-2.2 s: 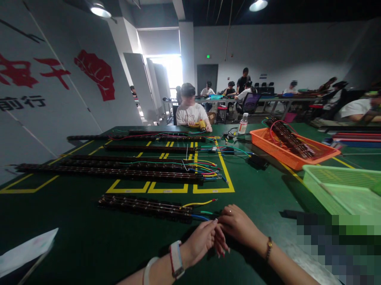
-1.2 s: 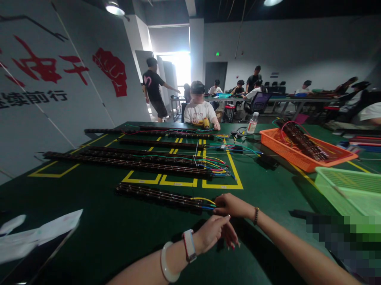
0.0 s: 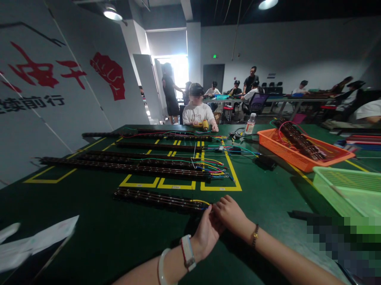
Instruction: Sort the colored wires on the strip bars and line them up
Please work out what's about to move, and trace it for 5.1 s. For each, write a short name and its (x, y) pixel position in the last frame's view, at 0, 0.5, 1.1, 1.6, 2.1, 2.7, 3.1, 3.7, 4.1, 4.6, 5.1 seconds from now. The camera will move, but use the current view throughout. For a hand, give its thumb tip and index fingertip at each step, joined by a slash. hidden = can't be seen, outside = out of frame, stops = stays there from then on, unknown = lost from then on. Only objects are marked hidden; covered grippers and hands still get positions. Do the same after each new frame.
left hand: (213, 207)/(219, 210) (214, 207)/(219, 210) (216, 206)/(223, 208) (217, 206)/(224, 209) (216, 206)/(225, 208) (216, 206)/(224, 212) (217, 206)/(224, 211) (217, 206)/(224, 211) (217, 206)/(227, 211) (216, 206)/(224, 216) (217, 206)/(223, 215)
right hand: (218, 211)/(217, 214) (216, 214)/(215, 213) (227, 218)/(222, 213) (232, 227)/(235, 227) (234, 213)/(235, 213) (228, 199)/(229, 201) (230, 202)/(228, 200) (236, 228)/(241, 229) (238, 215)/(245, 221) (234, 206)/(240, 208) (234, 213)/(234, 212)

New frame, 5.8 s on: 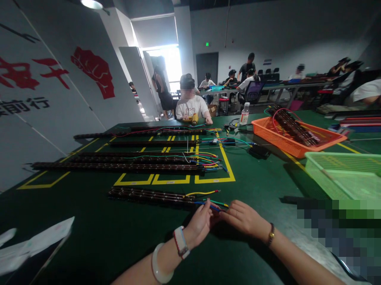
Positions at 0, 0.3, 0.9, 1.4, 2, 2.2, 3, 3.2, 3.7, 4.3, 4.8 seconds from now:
left hand: (209, 198)/(217, 207) (217, 204)/(228, 223) (219, 207)/(229, 227) (219, 208)/(228, 226) (221, 209)/(229, 229) (221, 209)/(229, 228) (211, 200)/(224, 207) (209, 199)/(217, 204) (211, 199)/(214, 201) (209, 199)/(217, 201) (209, 198)/(218, 202)
right hand: (228, 218)/(221, 216) (226, 210)/(221, 207) (222, 215)/(225, 218) (219, 203)/(215, 198) (206, 209)/(211, 206) (208, 209)/(212, 207) (214, 202)/(216, 205) (213, 205)/(212, 206) (210, 214)/(206, 203) (222, 217)/(225, 215) (224, 212)/(224, 211)

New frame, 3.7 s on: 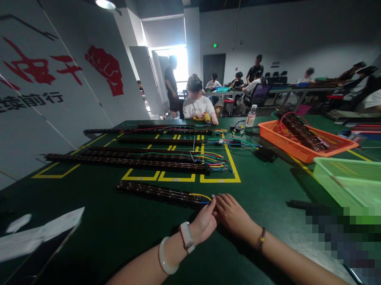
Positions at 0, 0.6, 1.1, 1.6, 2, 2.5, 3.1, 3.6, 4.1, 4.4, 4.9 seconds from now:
left hand: (217, 198)/(219, 200) (215, 198)/(223, 200) (216, 197)/(224, 202) (218, 199)/(224, 204) (217, 198)/(225, 204) (217, 198)/(225, 203) (217, 198)/(226, 203) (217, 199)/(224, 206) stops
right hand: (215, 213)/(211, 202) (227, 216)/(230, 215) (229, 211)/(230, 211) (229, 194)/(230, 194) (225, 190)/(225, 191) (234, 204)/(235, 204) (236, 207)/(242, 212) (230, 191)/(236, 194) (229, 193)/(236, 196) (230, 196)/(235, 197) (231, 230)/(228, 219)

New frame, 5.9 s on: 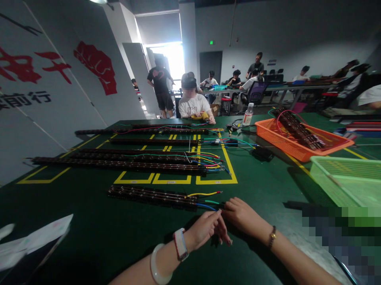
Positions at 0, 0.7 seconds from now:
left hand: (221, 209)/(226, 228) (233, 231)/(227, 258)
right hand: (224, 215)/(225, 218) (196, 214)/(196, 194)

